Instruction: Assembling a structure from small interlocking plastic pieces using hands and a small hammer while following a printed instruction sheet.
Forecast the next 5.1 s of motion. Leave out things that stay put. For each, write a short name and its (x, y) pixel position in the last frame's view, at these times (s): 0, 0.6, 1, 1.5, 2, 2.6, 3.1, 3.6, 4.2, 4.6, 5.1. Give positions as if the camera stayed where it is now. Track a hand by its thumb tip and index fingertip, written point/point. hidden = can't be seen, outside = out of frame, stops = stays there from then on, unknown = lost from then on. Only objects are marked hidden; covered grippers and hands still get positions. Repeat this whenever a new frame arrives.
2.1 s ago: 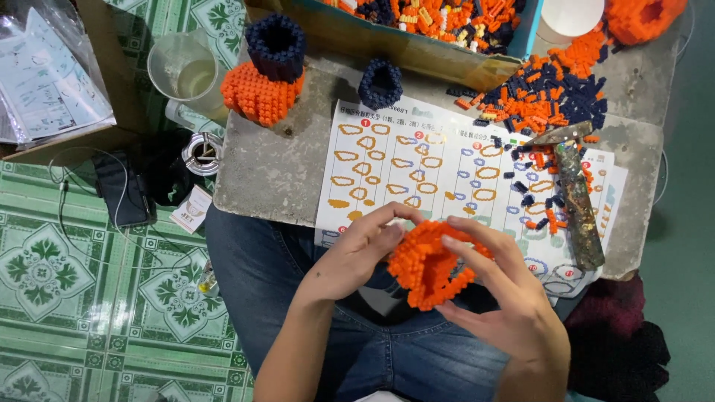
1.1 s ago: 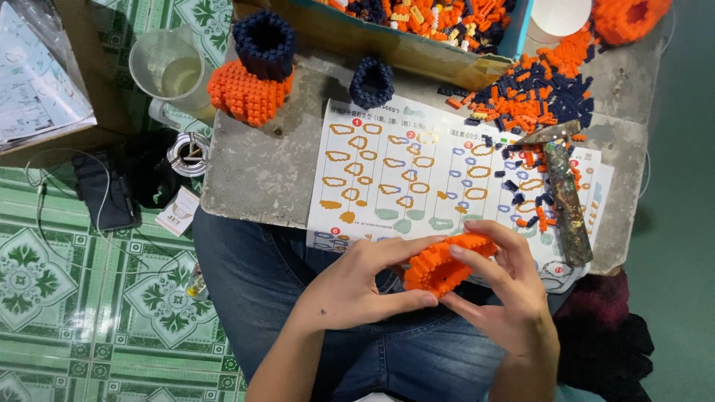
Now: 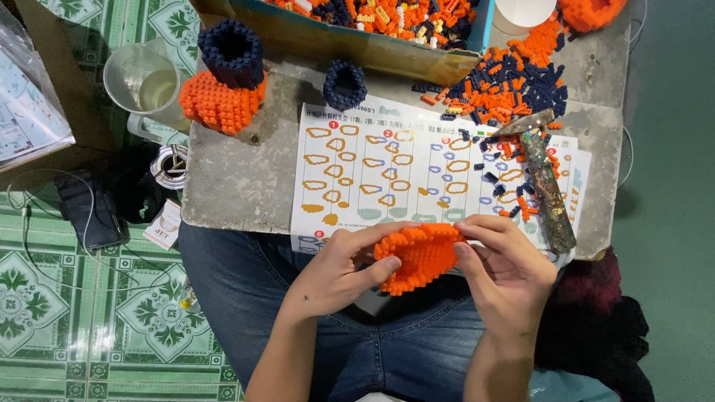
orange block shell assembly: (418, 257) (418, 257) (417, 265) (425, 284) (421, 286) (429, 287) (426, 291) (426, 287) (426, 285) (433, 284) (424, 273)
left hand: (394, 265)/(414, 229) (397, 277)/(418, 231) (418, 291)/(412, 253) (428, 311)/(419, 280) (431, 304)/(410, 286) (416, 311)/(419, 291) (406, 308)/(406, 289) (413, 312)/(410, 294) (433, 327)/(435, 302) (418, 304)/(419, 289) (419, 293)/(418, 281)
right hand: (457, 250)/(462, 228) (454, 255)/(461, 223) (457, 273)/(462, 244) (446, 295)/(462, 278) (439, 297)/(452, 284) (443, 309)/(463, 301) (435, 332)/(456, 294) (420, 333)/(448, 286) (433, 311)/(448, 303) (425, 323)/(453, 289) (424, 293)/(442, 282)

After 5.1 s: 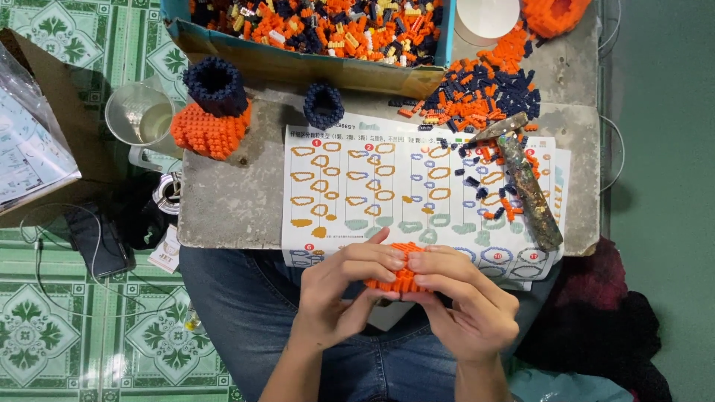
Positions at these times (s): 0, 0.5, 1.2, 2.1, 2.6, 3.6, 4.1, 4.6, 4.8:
orange block shell assembly: (400, 272) (403, 280) (411, 286) (407, 287) (407, 292) (405, 282) (396, 275) (406, 283) (406, 284)
left hand: (396, 292)/(392, 280) (391, 302)/(394, 289) (389, 292)/(388, 278) (396, 318)/(400, 294) (397, 311)/(400, 306) (394, 302)/(392, 286) (394, 299)/(399, 284) (394, 301)/(391, 275) (394, 301)/(394, 270)
right hand: (402, 292)/(418, 281) (405, 317)/(425, 289) (404, 307)/(417, 273) (408, 318)/(434, 296) (408, 324)/(433, 316) (408, 308)/(425, 301) (405, 298)/(417, 291) (404, 307)/(418, 268) (402, 299)/(412, 271)

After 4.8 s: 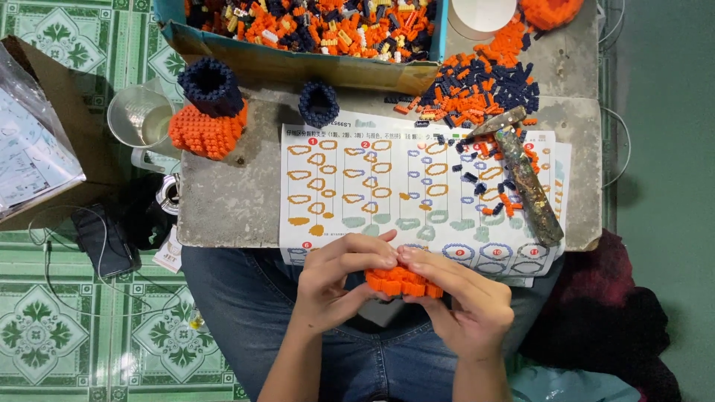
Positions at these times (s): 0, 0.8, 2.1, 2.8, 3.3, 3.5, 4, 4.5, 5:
orange block shell assembly: (403, 279) (398, 272) (266, 180) (257, 179) (257, 179) (257, 179) (257, 179) (257, 180) (294, 164)
small worn hammer: (526, 178) (526, 178) (526, 178) (526, 178) (504, 173) (510, 173) (561, 177) (553, 170) (558, 165)
left hand: (392, 296)/(391, 266) (381, 277)/(379, 249) (286, 210)/(237, 166) (230, 242)/(173, 224) (233, 246)/(192, 229) (233, 245)/(190, 230) (233, 252)/(185, 229) (283, 214)/(235, 168) (317, 201)/(277, 148)
right hand: (400, 295)/(410, 266) (400, 290)/(417, 252) (373, 205)/(367, 191) (416, 209)/(415, 199) (504, 200)/(517, 168) (518, 201)/(529, 168) (561, 208)/(570, 183) (544, 203)/(557, 177) (516, 207)/(516, 194)

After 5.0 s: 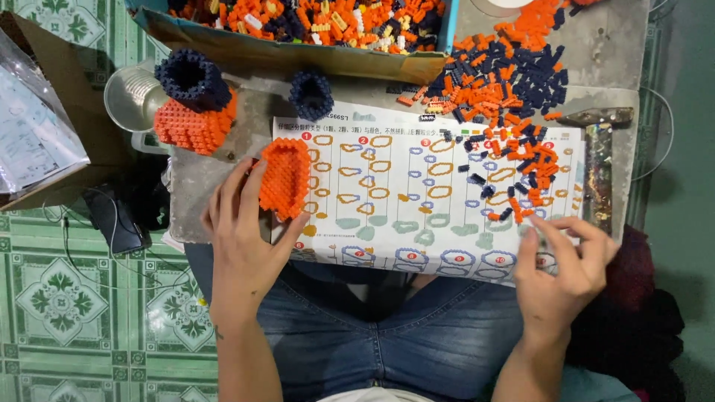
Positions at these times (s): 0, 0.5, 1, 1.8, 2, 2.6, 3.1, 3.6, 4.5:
tiny orange block piece: (521, 217) (513, 207) (509, 207) (406, 270) (402, 266) (393, 258) (385, 251) (388, 253) (393, 253)
tiny orange block piece: hidden (488, 219) (488, 219) (488, 219) (487, 220) (455, 233) (406, 260) (391, 252) (396, 254)
left hand: (308, 221)/(262, 166) (409, 253)/(408, 242) (419, 260)/(417, 258) (397, 275)/(402, 265) (386, 271)/(392, 260) (377, 291)/(387, 283) (372, 266)/(379, 251) (374, 262)/(376, 246) (379, 265)/(385, 251)
right hand: (533, 233)/(535, 219) (515, 227)/(527, 201) (510, 221)/(517, 206) (458, 264)/(467, 254) (495, 235)/(503, 212) (457, 245)/(465, 235) (409, 272)/(413, 257) (398, 270)/(399, 250) (399, 266)/(403, 251)

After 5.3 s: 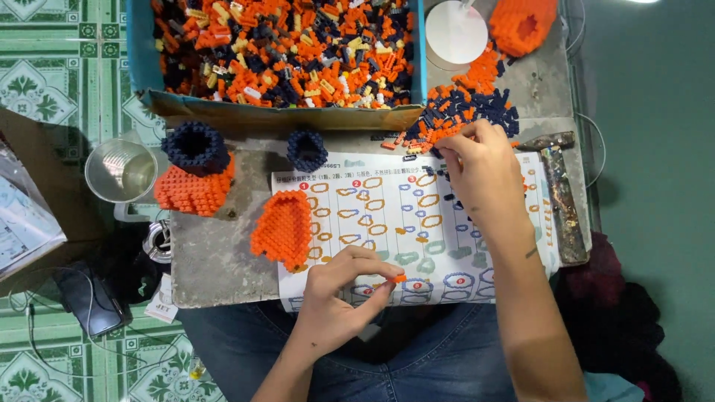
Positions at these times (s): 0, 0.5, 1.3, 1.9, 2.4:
tiny orange block piece: (399, 278) (383, 270) (389, 270) stops
tiny orange block piece: (402, 278) (384, 269) (390, 270) stops
tiny orange block piece: hidden (442, 150) (400, 274) (393, 271) (394, 271)
left hand: (389, 294)/(394, 273) (382, 285)/(378, 269) (386, 288)/(386, 272) stops
right hand: (447, 154)/(442, 146) (449, 161)/(447, 150) (406, 288)/(407, 270) (398, 288)/(398, 273) (399, 287)/(400, 272)

